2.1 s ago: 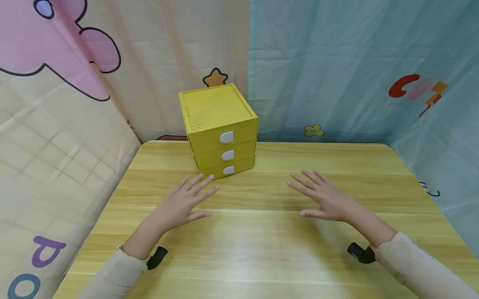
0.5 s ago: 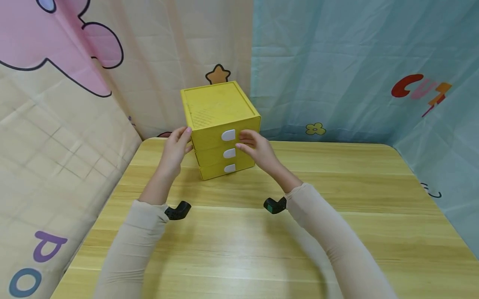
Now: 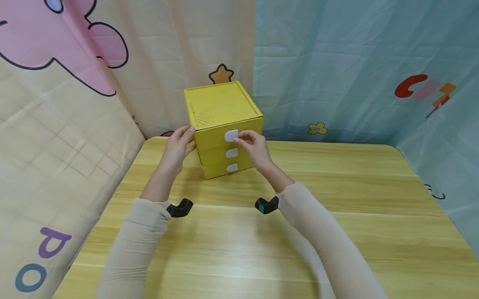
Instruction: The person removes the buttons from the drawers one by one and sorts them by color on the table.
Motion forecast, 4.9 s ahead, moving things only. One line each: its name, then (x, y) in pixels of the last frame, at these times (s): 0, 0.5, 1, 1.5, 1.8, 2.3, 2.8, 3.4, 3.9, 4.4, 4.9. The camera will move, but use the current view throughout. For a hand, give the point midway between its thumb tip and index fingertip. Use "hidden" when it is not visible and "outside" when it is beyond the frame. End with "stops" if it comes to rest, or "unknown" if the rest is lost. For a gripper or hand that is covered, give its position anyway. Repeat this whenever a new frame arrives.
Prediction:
yellow plastic drawer with white handle: (228, 135) (233, 144) (239, 153) (244, 160) stops
blue button with white base: hidden (262, 166) (262, 166) (262, 166) (262, 166) (262, 166) (262, 166) (260, 166) (259, 160) (280, 130) (308, 145)
right hand: (233, 138) (242, 153) (251, 173) (259, 189) (260, 192) (275, 180) (261, 153) (252, 167) (252, 161) (277, 128) (306, 141)

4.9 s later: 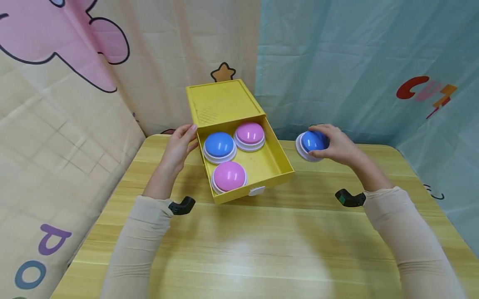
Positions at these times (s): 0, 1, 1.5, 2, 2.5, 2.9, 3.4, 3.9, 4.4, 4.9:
blue button with white base: (311, 145) (310, 173) stops
pink button with white base: (229, 177) (229, 177) (229, 177) (229, 177) (229, 177) (229, 176) (245, 157) (301, 152) (316, 187) (317, 205)
right hand: (308, 141) (308, 169) (304, 147) (267, 142) (227, 169) (224, 178) (245, 156) (303, 152) (318, 186) (319, 203)

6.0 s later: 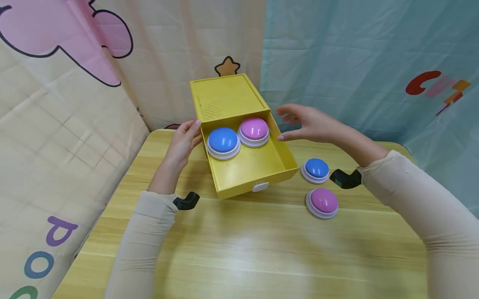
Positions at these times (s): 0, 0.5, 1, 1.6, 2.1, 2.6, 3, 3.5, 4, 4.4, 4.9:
pink button with white base: (254, 131) (252, 132) (251, 134) (287, 123) (337, 156) (353, 195) (358, 208) (353, 215) stops
right hand: (276, 124) (251, 132) (250, 133) (288, 120) (341, 154) (358, 192) (365, 206) (368, 189) (334, 150) (286, 115) (228, 121)

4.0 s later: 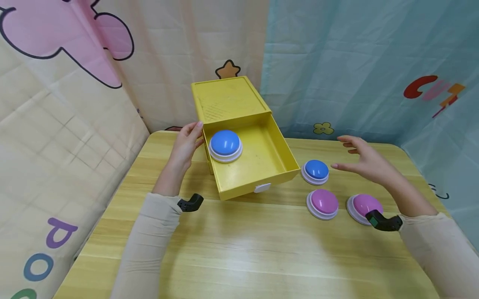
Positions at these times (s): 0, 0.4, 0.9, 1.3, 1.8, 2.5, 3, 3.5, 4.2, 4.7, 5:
blue button with white base: (225, 145) (225, 145) (225, 145) (224, 146) (224, 148) (256, 125) (309, 126) (342, 156) (347, 177) stops
right hand: (335, 152) (288, 117) (230, 122) (220, 142) (220, 145) (256, 122) (310, 121) (342, 152) (348, 174) (344, 165) (329, 168)

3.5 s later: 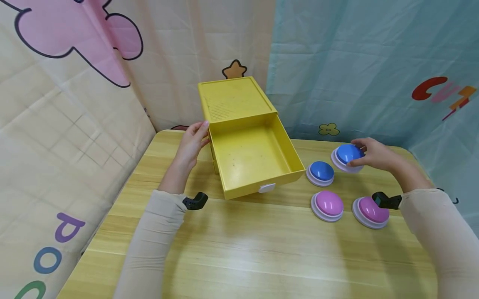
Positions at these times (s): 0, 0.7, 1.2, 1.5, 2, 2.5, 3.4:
yellow plastic drawer with white handle: (255, 157) (255, 157) (255, 157) (255, 157) (255, 157) (255, 157) (249, 141)
blue button with white base: (348, 157) (353, 178) stops
right hand: (348, 154) (354, 176) (350, 167) (335, 169) (296, 193) (272, 190) (259, 149)

